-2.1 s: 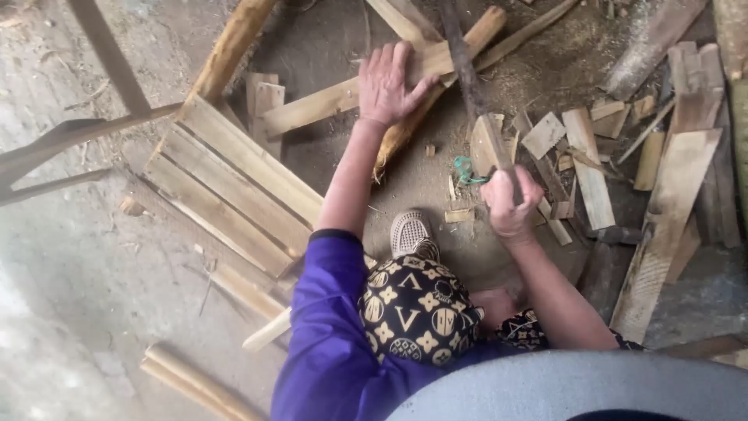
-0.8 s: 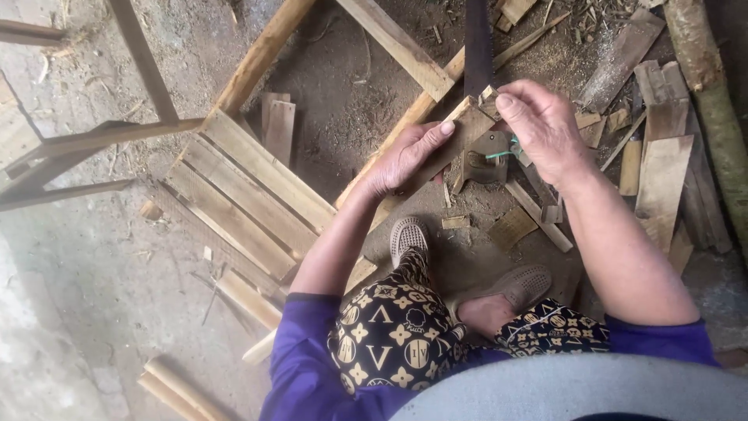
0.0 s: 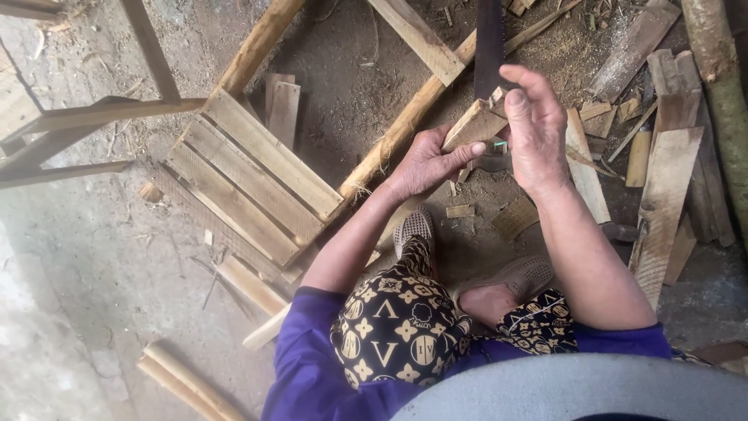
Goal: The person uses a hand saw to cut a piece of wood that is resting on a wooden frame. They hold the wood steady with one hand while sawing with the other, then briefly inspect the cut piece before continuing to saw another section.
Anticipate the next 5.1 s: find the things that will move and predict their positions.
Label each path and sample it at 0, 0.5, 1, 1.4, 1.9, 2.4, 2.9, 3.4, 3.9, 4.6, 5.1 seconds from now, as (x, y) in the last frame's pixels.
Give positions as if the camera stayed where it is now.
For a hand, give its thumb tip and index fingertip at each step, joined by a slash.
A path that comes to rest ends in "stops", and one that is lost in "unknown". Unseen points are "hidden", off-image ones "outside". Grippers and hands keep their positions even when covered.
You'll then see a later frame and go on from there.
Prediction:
hand saw with wooden handle: (489, 64) (489, 64) (489, 64) (489, 64) (489, 64) (489, 64) (487, 66) (489, 68) (502, 55) (438, 59) (444, 61)
flat wooden plank with dark knot: (467, 131) (327, 120) (319, 89) (330, 75) (324, 83) (326, 84) (334, 80) stops
left hand: (481, 148)/(473, 150) (434, 77)/(405, 68) (400, 41)/(373, 12) (413, 27)/outside (403, 38)/(388, 3) (382, 24)/(371, 17) (378, 10)/(385, 42) (372, 3)/(384, 41) (376, 8)/(386, 39) stops
right hand: (512, 95)/(503, 76) (473, 182)/(497, 159) (493, 175)/(510, 149) (491, 181)/(498, 154) (494, 180)/(499, 157) (499, 157)/(500, 160) (504, 148)/(517, 140) (468, 162)/(495, 133) (502, 147)/(520, 120) (472, 126)/(477, 106) (473, 127)/(484, 104)

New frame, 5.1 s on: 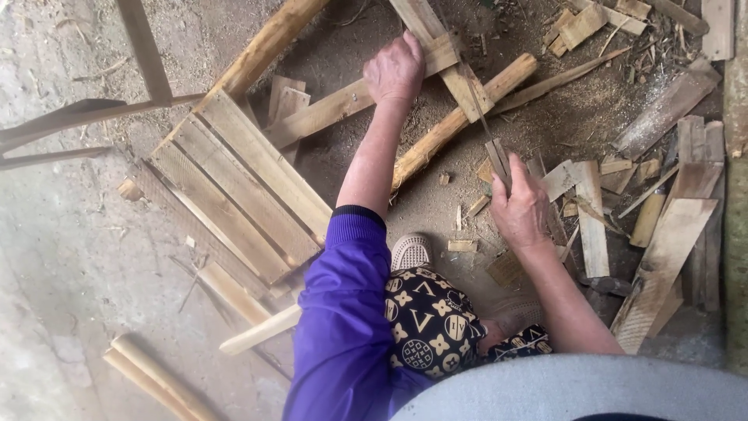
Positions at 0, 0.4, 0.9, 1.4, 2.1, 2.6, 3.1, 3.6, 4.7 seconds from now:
hand saw with wooden handle: (480, 113) (479, 115) (475, 111) (470, 98) (466, 95) (492, 140) (492, 159) (496, 167) (503, 138)
flat wooden plank with dark knot: (351, 99) (351, 99) (353, 97) (352, 99) (351, 100) (347, 103) (366, 117) (366, 119) (381, 119)
left hand: (409, 33)/(409, 67) (408, 33)/(410, 67) (410, 33)/(409, 66) (409, 35)/(407, 72) (403, 32)/(408, 71) (393, 22)/(404, 62) (426, 56)/(429, 91) (426, 56)/(426, 93) (444, 66)/(438, 96)
right hand: (494, 176)/(509, 154) (501, 193)/(513, 176) (485, 193)/(503, 167) (491, 166)/(491, 144) (480, 167)/(487, 142) (520, 226)/(522, 204) (514, 273)/(526, 261) (521, 276)/(535, 259) (517, 216)/(521, 195)

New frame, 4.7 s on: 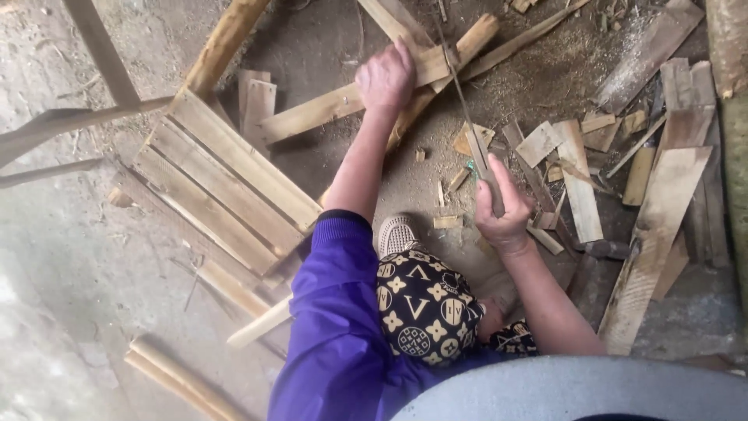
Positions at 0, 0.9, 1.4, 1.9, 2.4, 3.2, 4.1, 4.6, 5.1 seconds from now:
hand saw with wooden handle: (463, 103) (467, 147) (462, 131) (471, 120) (457, 134) (449, 103) (445, 98) (443, 87) (442, 94)
flat wooden plank with dark knot: (347, 101) (349, 103) (340, 109) (337, 106) (346, 111) stops
left hand: (400, 37)/(403, 70) (401, 43)/(400, 63) (387, 41)/(391, 69) (382, 33)/(389, 70) (399, 48)/(399, 85) stops
right hand: (487, 182)/(488, 160) (486, 236)/(490, 220) (492, 225)/(497, 211) (511, 205)/(516, 178) (473, 231)/(474, 215) (468, 177)/(469, 147) (461, 167)/(464, 140) (460, 155)/(465, 133) (460, 159)/(463, 139)

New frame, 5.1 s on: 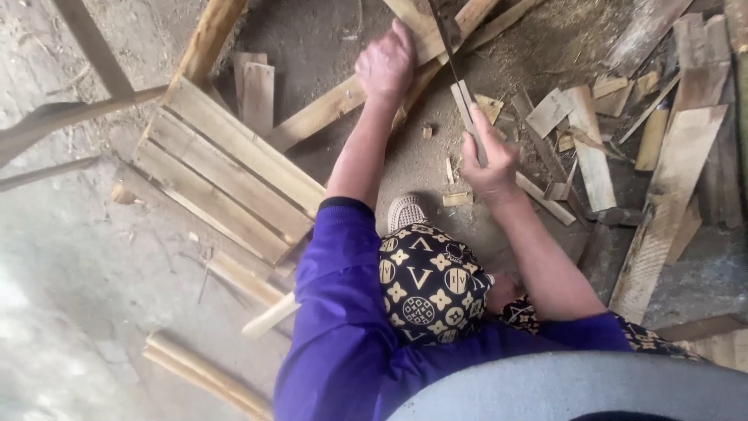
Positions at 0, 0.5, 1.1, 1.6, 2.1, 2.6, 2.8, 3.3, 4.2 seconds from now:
hand saw with wooden handle: (450, 61) (449, 53) (467, 96) (462, 91) (466, 100) (463, 95) (471, 98) (490, 109) (487, 89)
left hand: (397, 20)/(402, 57) (397, 18)/(401, 56) (397, 16)/(403, 60) (393, 13)/(399, 56) (396, 15)/(402, 57) (394, 13)/(398, 53) (376, 3)/(387, 33) (408, 39)/(396, 36) (427, 24)/(407, 21)
right hand: (470, 130)/(474, 107) (469, 122)/(471, 97) (489, 181)/(475, 171) (479, 180)/(474, 162) (487, 198)/(483, 175) (484, 204)/(484, 184) (493, 194)/(495, 175) (525, 219)/(537, 202) (520, 198)/(533, 176)

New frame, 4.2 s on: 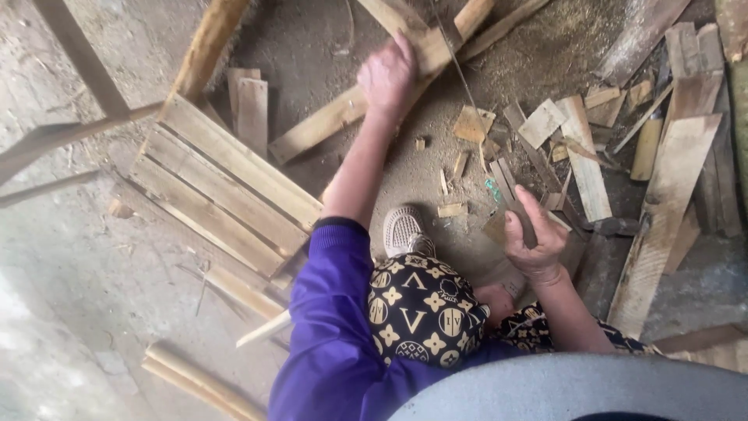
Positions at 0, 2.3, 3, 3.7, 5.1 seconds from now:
hand saw with wooden handle: (473, 108) (510, 88) stops
flat wooden plank with dark knot: (348, 105) (417, 109) (378, 113) (402, 148) (465, 178)
left hand: (416, 42)/(397, 38) (393, 24)/(409, 55) (367, 132)/(356, 138) (329, 93)/(331, 84) (376, 115)/(385, 114)
right hand: (510, 212)/(522, 191) (406, 200)/(429, 113) (432, 169)/(408, 125) (460, 199)/(437, 161) (519, 249)/(509, 211)

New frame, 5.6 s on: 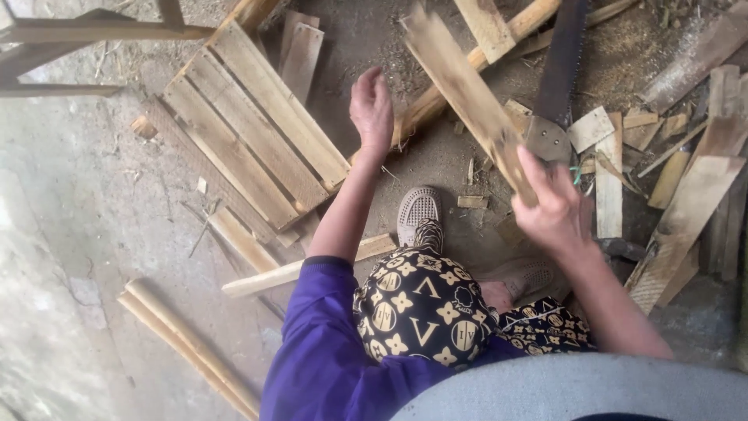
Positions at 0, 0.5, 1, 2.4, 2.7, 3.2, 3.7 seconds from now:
flat wooden plank with dark knot: (477, 105) (440, 69) (435, 141) (439, 164) (485, 128) (555, 174) (615, 167)
pale narrow wooden plank: (286, 274) (286, 274) (286, 274) (312, 272) (300, 303) (283, 288) (308, 318)
left hand: (381, 80)/(381, 69) (358, 61)/(367, 63) (371, 72)/(371, 74) (307, 263)/(305, 251) (315, 291)/(303, 289) (329, 264)/(330, 226) (327, 203)/(386, 186)
right hand: (523, 190)/(523, 150) (506, 127)/(472, 74) (471, 195)/(463, 178) (506, 229)/(511, 218) (516, 229)/(520, 219) (534, 262)/(542, 235) (562, 254)/(578, 231)

